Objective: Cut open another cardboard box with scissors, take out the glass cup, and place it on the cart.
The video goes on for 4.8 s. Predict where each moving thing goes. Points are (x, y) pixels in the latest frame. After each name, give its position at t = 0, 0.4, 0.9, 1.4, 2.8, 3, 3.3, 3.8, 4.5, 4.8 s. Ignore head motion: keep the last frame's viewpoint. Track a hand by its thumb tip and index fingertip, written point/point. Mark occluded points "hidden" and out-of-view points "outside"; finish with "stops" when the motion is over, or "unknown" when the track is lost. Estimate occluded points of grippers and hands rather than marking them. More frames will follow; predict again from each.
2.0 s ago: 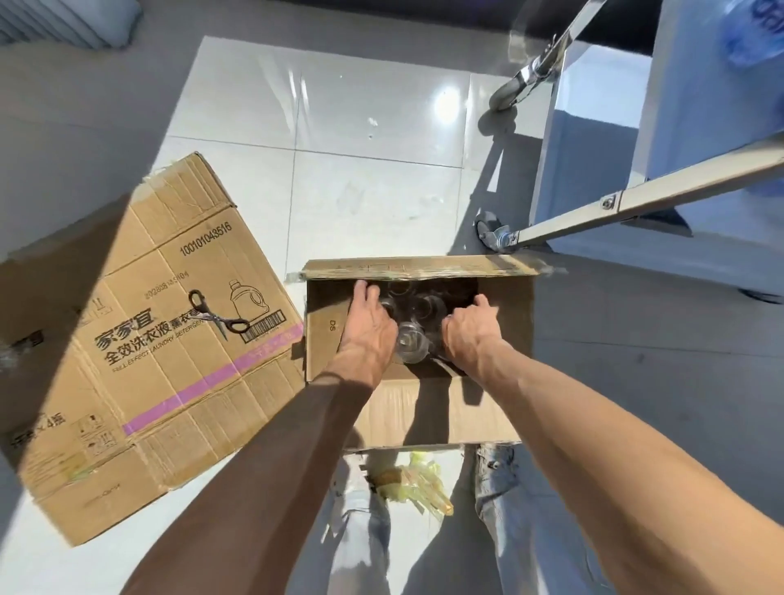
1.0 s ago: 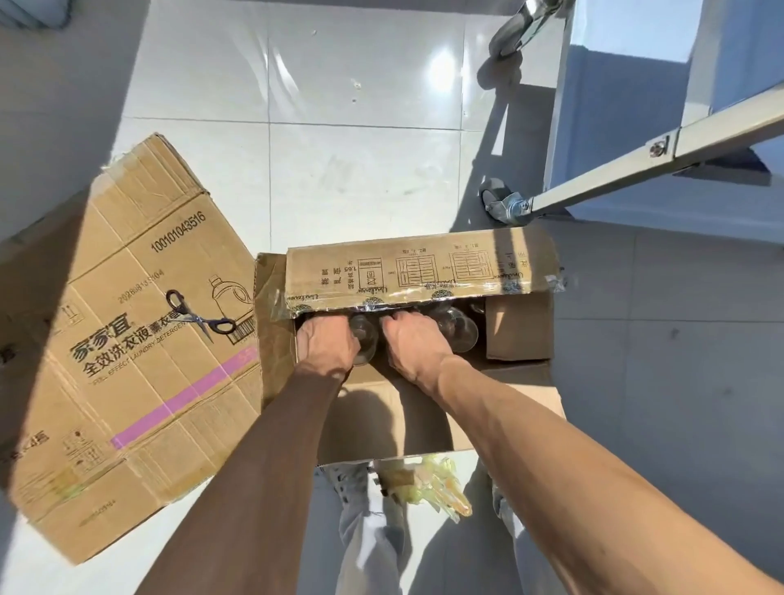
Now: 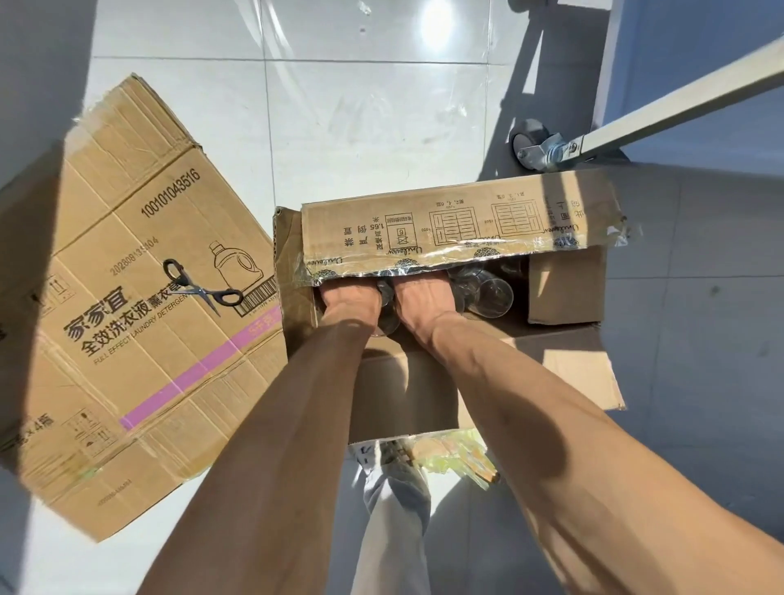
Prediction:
clear glass cup: (380, 307) (387, 316) (409, 297) outside hidden (764, 75) (739, 47) outside outside outside
clear glass cup: (419, 297) (428, 300) (501, 303) outside hidden outside outside outside outside outside
left hand: (364, 301)/(367, 315) (381, 286)/(368, 290) (427, 303)/(376, 228) outside unknown
right hand: (406, 287)/(405, 291) (401, 286)/(411, 281) (449, 294)/(472, 213) outside unknown

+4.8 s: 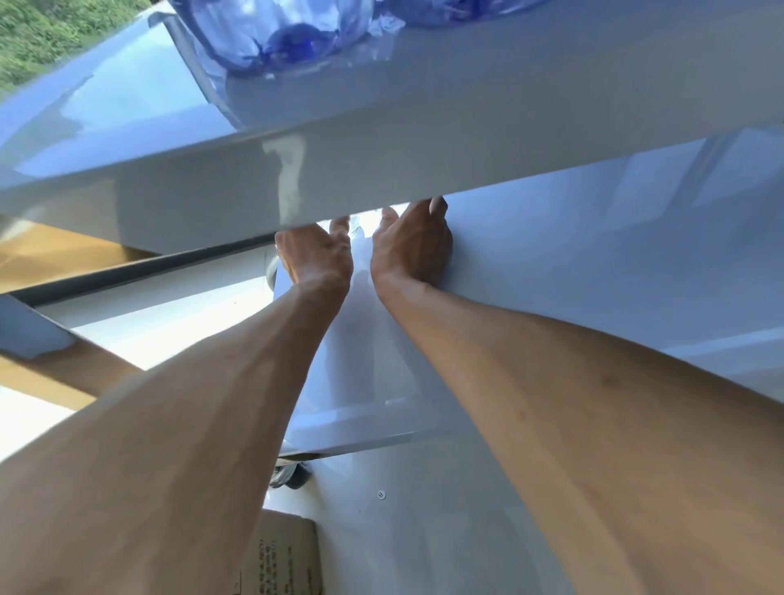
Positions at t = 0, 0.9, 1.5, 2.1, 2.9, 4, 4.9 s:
clear glass cup: hidden hidden outside outside hidden (309, 266) (317, 256)
left hand: (335, 210)/(308, 215) outside outside outside outside (129, 421)/(161, 403) outside
right hand: (396, 204)/(428, 188) outside outside outside unknown

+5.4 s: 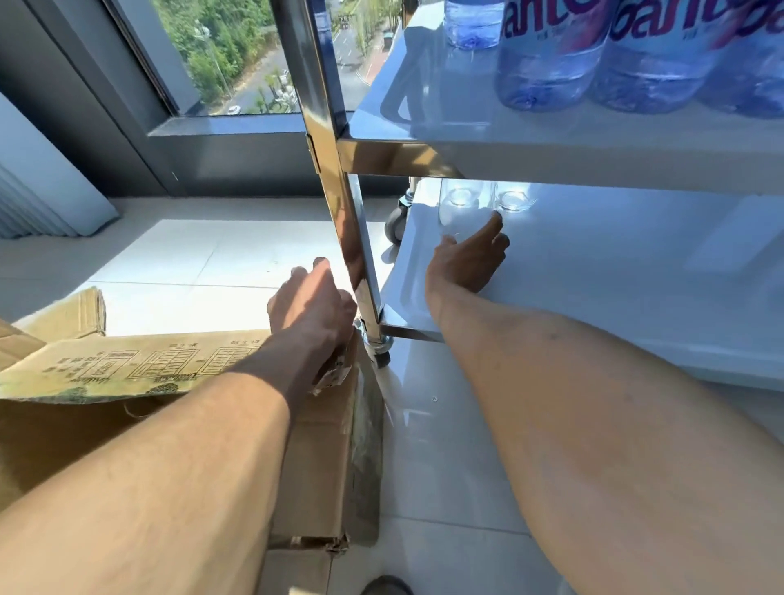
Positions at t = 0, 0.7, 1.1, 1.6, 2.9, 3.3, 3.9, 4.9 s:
clear glass cup: (115, 510) (115, 510) (115, 510) (139, 491) (221, 329) (501, 239) (519, 220) (527, 219)
left hand: (333, 286)/(328, 278) (209, 284)/(211, 285) (58, 498)/(47, 492) (151, 496)/(126, 484) (133, 205)/(133, 277) (222, 278)/(240, 280) (131, 337)/(114, 302) (158, 486)/(157, 460)
right hand: (455, 236)/(499, 214) (410, 247)/(416, 244) (276, 289)/(287, 298) (167, 354)/(173, 315) (142, 295)/(256, 291) (454, 252)/(544, 239) (498, 204)/(560, 201) (357, 255)/(367, 261)

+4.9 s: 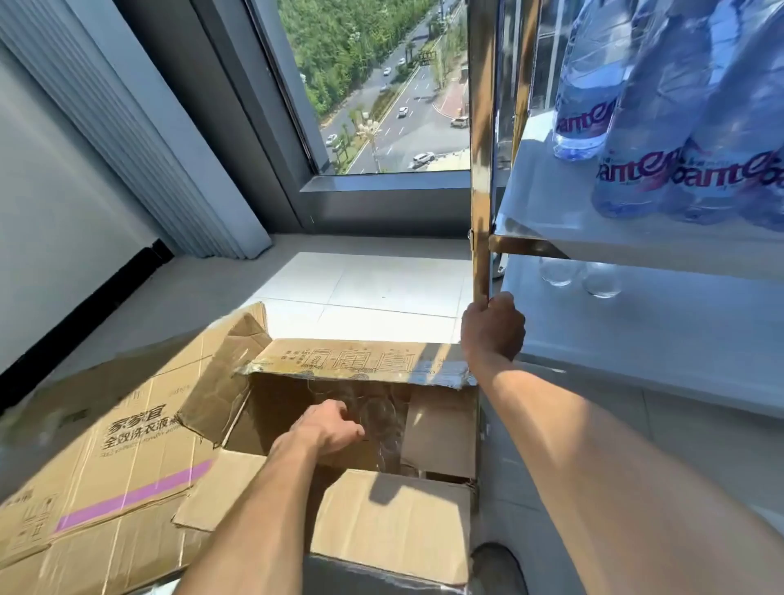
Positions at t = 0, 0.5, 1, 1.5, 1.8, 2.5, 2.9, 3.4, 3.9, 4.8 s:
clear glass cup: hidden (360, 401) (336, 387) (442, 361) (543, 330) (603, 290) (608, 286) (603, 296) stops
clear glass cup: hidden hidden hidden hidden hidden hidden hidden hidden (380, 418) (473, 372)
left hand: (358, 433)/(345, 420) (379, 425)/(364, 427) (339, 353)/(314, 336) (439, 296)/(406, 310) (421, 339)/(405, 344) (355, 347)/(350, 357) (364, 353)/(354, 360) (378, 436)/(379, 437) (389, 435)/(379, 438) (478, 310)/(439, 334)
right hand: (486, 298)/(490, 302) (504, 315)/(508, 313) (432, 309)/(442, 314) (425, 377)/(431, 341) (516, 341)/(550, 316) (568, 297)/(621, 287) (575, 292)/(640, 278) (456, 337)/(465, 333) (422, 347)/(424, 334) (462, 343)/(464, 357)

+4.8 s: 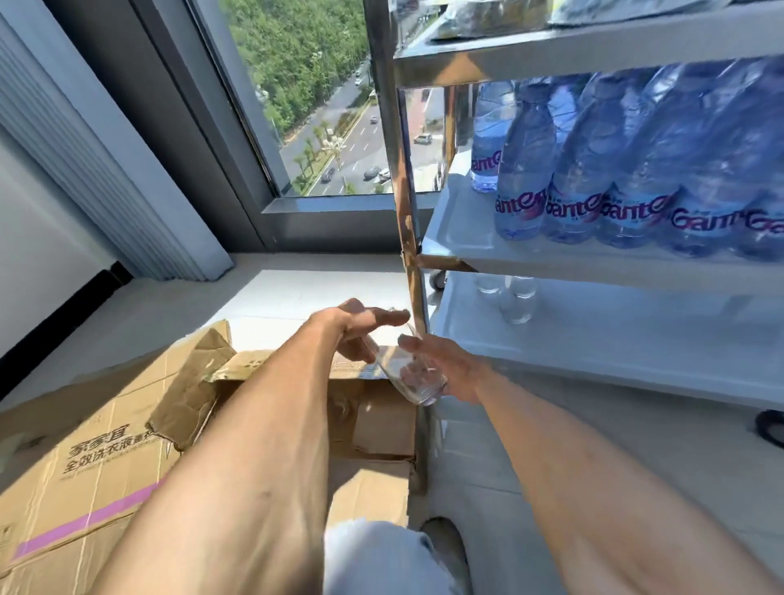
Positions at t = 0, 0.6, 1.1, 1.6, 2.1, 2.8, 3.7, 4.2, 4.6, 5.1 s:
clear glass cup: (408, 366) (472, 310) (481, 296) (482, 294) (492, 296) stops
left hand: (409, 315)/(381, 336) (489, 306)/(464, 306) (497, 295)/(466, 280) (491, 305)/(470, 284) (489, 299)/(466, 275) (457, 341)/(444, 321) (309, 408)/(303, 407) unknown
right hand: (393, 341)/(400, 354) (472, 320)/(486, 303) (515, 303)/(542, 296) (520, 305)/(554, 294) (525, 313)/(559, 289) (511, 334)/(520, 334) (334, 419)/(341, 407) unknown

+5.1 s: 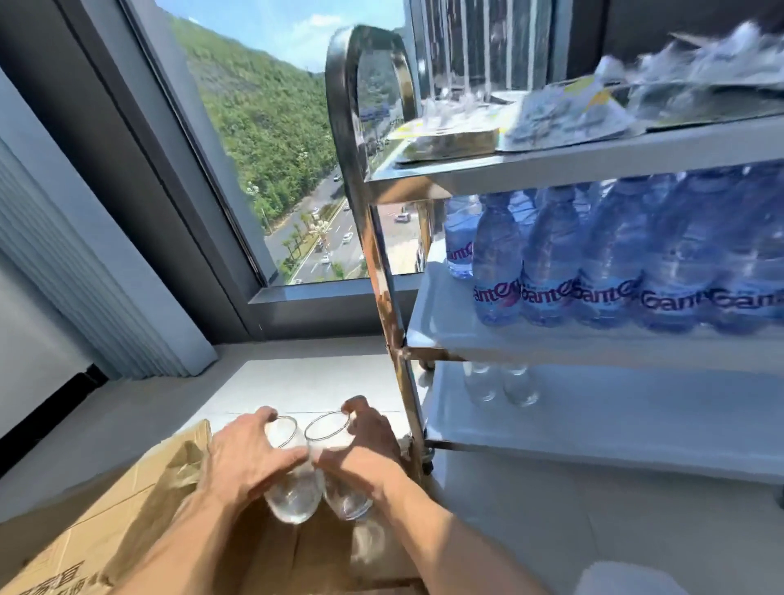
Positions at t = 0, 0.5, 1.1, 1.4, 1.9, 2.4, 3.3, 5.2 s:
clear glass cup: (289, 472) (352, 432) (448, 394) (455, 393) (481, 386) stops
clear glass cup: (339, 466) (408, 419) (485, 393) (516, 387) (533, 387) (529, 387) (529, 398) (529, 398)
left hand: (310, 443)/(280, 409) (373, 422)/(347, 370) (473, 401)/(442, 344) (474, 409)/(449, 357) (497, 394)/(469, 355) (507, 395)/(467, 357) (396, 436)/(383, 434) (392, 510)/(378, 488)
right hand: (317, 453)/(342, 407) (386, 404)/(420, 364) (467, 406)/(497, 367) (497, 399)/(527, 368) (515, 396)/(549, 369) (511, 400)/(552, 369) (414, 394)/(416, 418) (417, 543)/(415, 522)

